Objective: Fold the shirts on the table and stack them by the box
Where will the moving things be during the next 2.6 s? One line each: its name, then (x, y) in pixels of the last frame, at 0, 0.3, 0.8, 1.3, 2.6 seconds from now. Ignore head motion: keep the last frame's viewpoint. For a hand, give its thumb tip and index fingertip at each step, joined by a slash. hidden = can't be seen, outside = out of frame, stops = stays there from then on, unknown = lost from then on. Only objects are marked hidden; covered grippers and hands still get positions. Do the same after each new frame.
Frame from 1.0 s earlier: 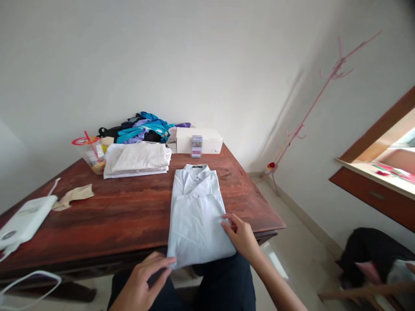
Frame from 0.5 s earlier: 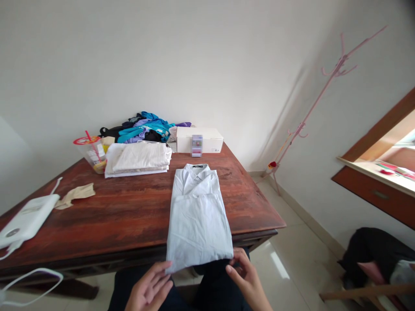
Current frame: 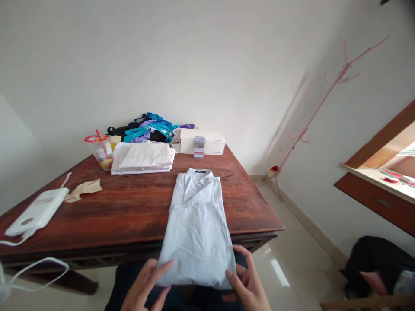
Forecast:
light blue collared shirt: (197, 225) (197, 227) (201, 207) (200, 198) (201, 198)
left hand: (159, 279)/(168, 259) (174, 254)/(181, 232) (183, 214)/(185, 220) (183, 194)/(179, 183) (202, 194)/(201, 183)
right hand: (228, 268)/(231, 253) (236, 268)/(226, 257) (224, 229)/(220, 218) (218, 192)/(217, 200) (201, 195)/(204, 183)

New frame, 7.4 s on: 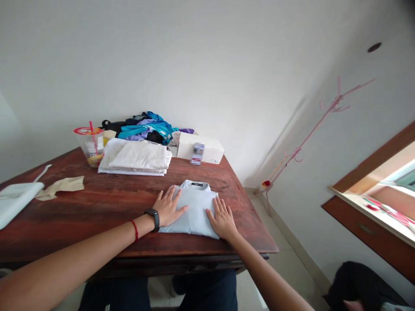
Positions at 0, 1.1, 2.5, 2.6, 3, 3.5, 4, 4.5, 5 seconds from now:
light blue collared shirt: (192, 210) (195, 207) (196, 209) (196, 209) (194, 209) (218, 198) (227, 189) stops
left hand: (186, 206)/(180, 190) (203, 203)/(208, 196) (168, 200)/(172, 193) (168, 198)/(171, 193) (178, 209)/(177, 195) (205, 200)/(205, 198) (213, 177)/(213, 176) (215, 175)/(213, 174) (233, 180)/(235, 179)
right hand: (207, 211)/(214, 199) (187, 205)/(188, 190) (227, 208)/(219, 207) (229, 207)/(222, 207) (214, 210)/(216, 215) (236, 194)/(235, 196) (220, 196)/(222, 187) stops

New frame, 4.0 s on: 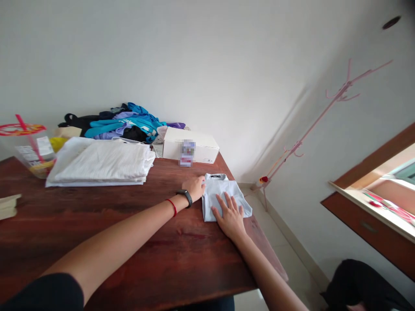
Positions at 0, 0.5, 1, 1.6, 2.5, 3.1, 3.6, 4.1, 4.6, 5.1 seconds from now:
light blue collared shirt: (222, 199) (221, 198) (222, 200) (221, 199) (222, 197) (219, 194) (214, 178) (213, 176) (215, 177) (216, 178)
left hand: (205, 184)/(205, 182) (208, 179)/(205, 179) (229, 186)/(231, 184) (227, 187)/(229, 180) (227, 183)/(229, 179) (178, 217)/(186, 209) (162, 211)/(171, 207) stops
right hand: (214, 208)/(217, 196) (216, 207)/(217, 196) (216, 207)/(217, 196) (214, 209)/(216, 197) (216, 209)/(219, 198) (212, 216)/(216, 197) (208, 194)/(211, 181) (210, 191)/(216, 179) (212, 190)/(214, 182) (197, 169)/(199, 166)

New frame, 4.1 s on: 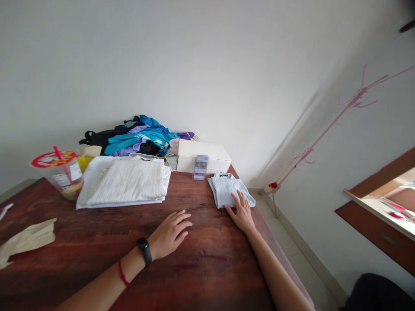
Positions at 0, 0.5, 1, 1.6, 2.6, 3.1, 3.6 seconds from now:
left hand: (185, 232)/(192, 227) (185, 231)/(193, 225) (186, 232)/(193, 226) (186, 232)/(193, 226) (180, 208)/(176, 194) (157, 195)/(162, 201) (153, 189)/(155, 192)
right hand: (227, 206)/(232, 194) (229, 204)/(230, 196) (213, 183)/(214, 178) (227, 179)/(231, 176) (205, 210)/(202, 205) (206, 211)/(203, 211) (206, 211)/(203, 211)

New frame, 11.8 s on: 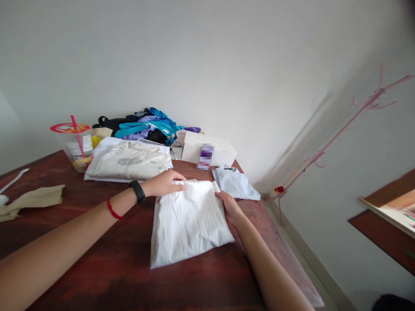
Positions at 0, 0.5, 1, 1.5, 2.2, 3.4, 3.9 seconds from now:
white striped shirt: (191, 220) (193, 235) (194, 248) (195, 250) (186, 260) (177, 291) (179, 288)
left hand: (188, 188)/(189, 187) (211, 240)/(219, 241) (201, 244)/(201, 235) (202, 246)/(197, 237) (189, 252)/(176, 261) (165, 296)/(170, 275) (103, 237)/(111, 226)
right hand: (215, 194)/(216, 195) (212, 196)/(215, 189) (211, 197)/(214, 188) (211, 197)/(214, 188) (192, 224)/(193, 208) (220, 246)/(215, 236) (228, 244)/(230, 244)

